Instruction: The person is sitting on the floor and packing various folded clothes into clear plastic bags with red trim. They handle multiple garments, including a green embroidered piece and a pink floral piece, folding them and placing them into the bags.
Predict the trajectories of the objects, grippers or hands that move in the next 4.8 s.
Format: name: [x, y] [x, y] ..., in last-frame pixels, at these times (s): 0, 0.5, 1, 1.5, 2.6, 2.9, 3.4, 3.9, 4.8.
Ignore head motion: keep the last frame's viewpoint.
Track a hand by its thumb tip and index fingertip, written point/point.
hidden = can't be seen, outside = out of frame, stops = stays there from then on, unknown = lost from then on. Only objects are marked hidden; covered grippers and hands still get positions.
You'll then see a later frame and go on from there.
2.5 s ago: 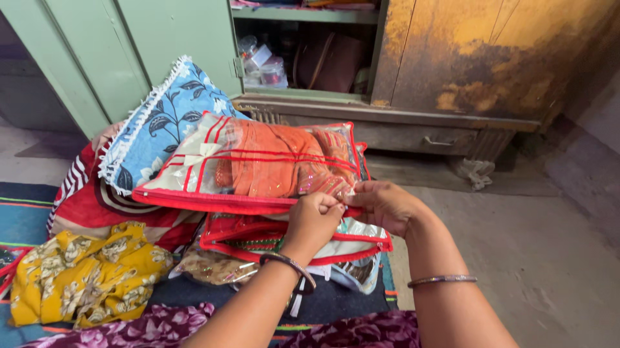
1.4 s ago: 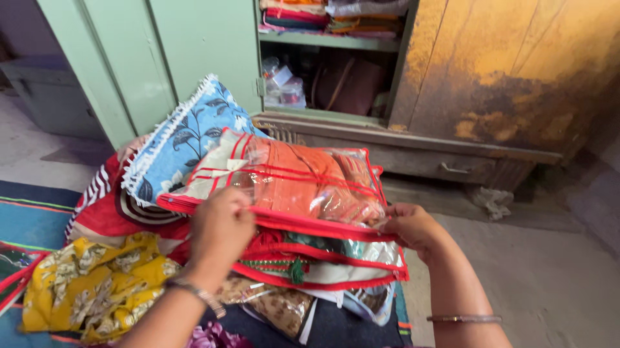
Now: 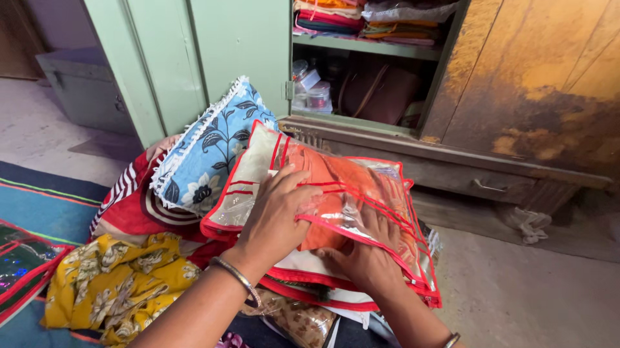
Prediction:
red-trimmed clear bag with bow and orange garment: [320, 203] [313, 210] [314, 210] [316, 211] [332, 209] [322, 217] [317, 207] [293, 208] [305, 203]
purple saree in clear plastic wrap: hidden hidden hidden hidden hidden hidden [327, 238] [312, 246] [328, 248]
left hand: [306, 211]/[315, 192] [276, 228]/[293, 216] [288, 250]/[281, 236] [286, 233]/[284, 231] [314, 259]/[306, 253] [323, 254]/[304, 240] [312, 234]/[302, 226] [277, 245]/[277, 238] [271, 235]/[281, 222]
right hand: [320, 254]/[349, 194] [345, 232]/[342, 211] [342, 244]/[344, 210] [342, 254]/[352, 207] [394, 217]/[386, 212] [352, 230]/[362, 201] [334, 206]/[342, 201] [267, 175]/[272, 168] [372, 164]/[374, 161]

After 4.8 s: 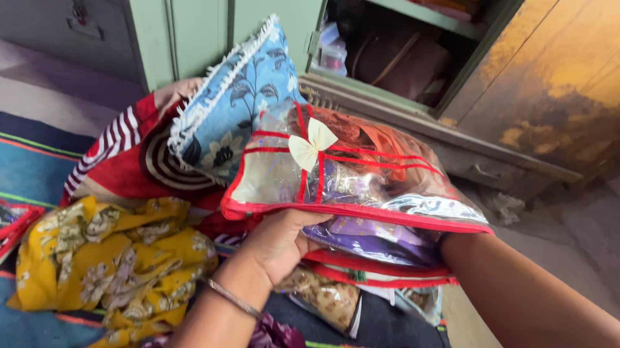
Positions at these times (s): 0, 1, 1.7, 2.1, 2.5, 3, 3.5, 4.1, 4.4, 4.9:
red-trimmed clear bag with bow and orange garment: [349, 174] [354, 180] [337, 166] [353, 173] [353, 167] [355, 188] [361, 201] [373, 200] [389, 200] [369, 229]
purple saree in clear plastic wrap: [373, 227] [343, 204] [360, 207] [381, 201] [429, 193] [418, 207] [454, 211] [587, 162] outside [550, 126]
left hand: [327, 211]/[333, 195] [310, 179]/[337, 188] [291, 167]/[297, 219] [304, 169]/[299, 221] [301, 175]/[296, 146] [296, 194]/[298, 153] [306, 186]/[300, 139] [304, 183]/[301, 160] [299, 165]/[322, 189] [336, 198]/[323, 170]
right hand: [422, 138]/[416, 135] [335, 241]/[347, 188] [408, 222]/[393, 214] [434, 195]/[434, 201] [471, 165]/[465, 161] [457, 179]/[458, 198] [499, 186]/[490, 181] outside outside outside

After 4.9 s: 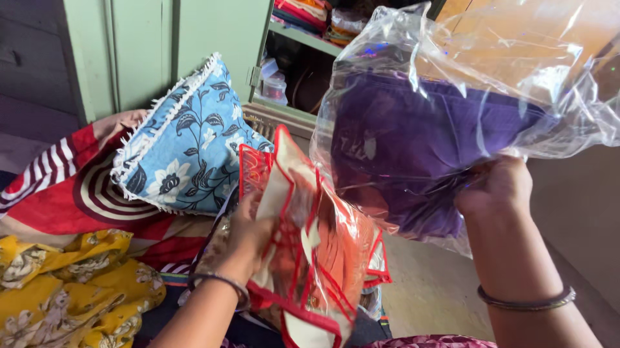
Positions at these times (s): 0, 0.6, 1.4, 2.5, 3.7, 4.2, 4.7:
red-trimmed clear bag with bow and orange garment: [310, 237] [292, 191] [242, 150] stops
purple saree in clear plastic wrap: [431, 140] [378, 104] [316, 186] [294, 254] [324, 252] [359, 229] [370, 230]
left hand: [281, 214]/[268, 190] [238, 148]/[232, 143] [243, 199]/[232, 189] [221, 198]/[204, 196] [231, 219]/[242, 232] [305, 243]/[277, 199] [350, 168]/[342, 181]
right hand: [501, 128]/[488, 113] [442, 117]/[434, 115] [326, 261]/[320, 213] [267, 182]/[284, 141] [382, 123]/[375, 135] [468, 58]/[457, 77] [546, 38]/[525, 53]

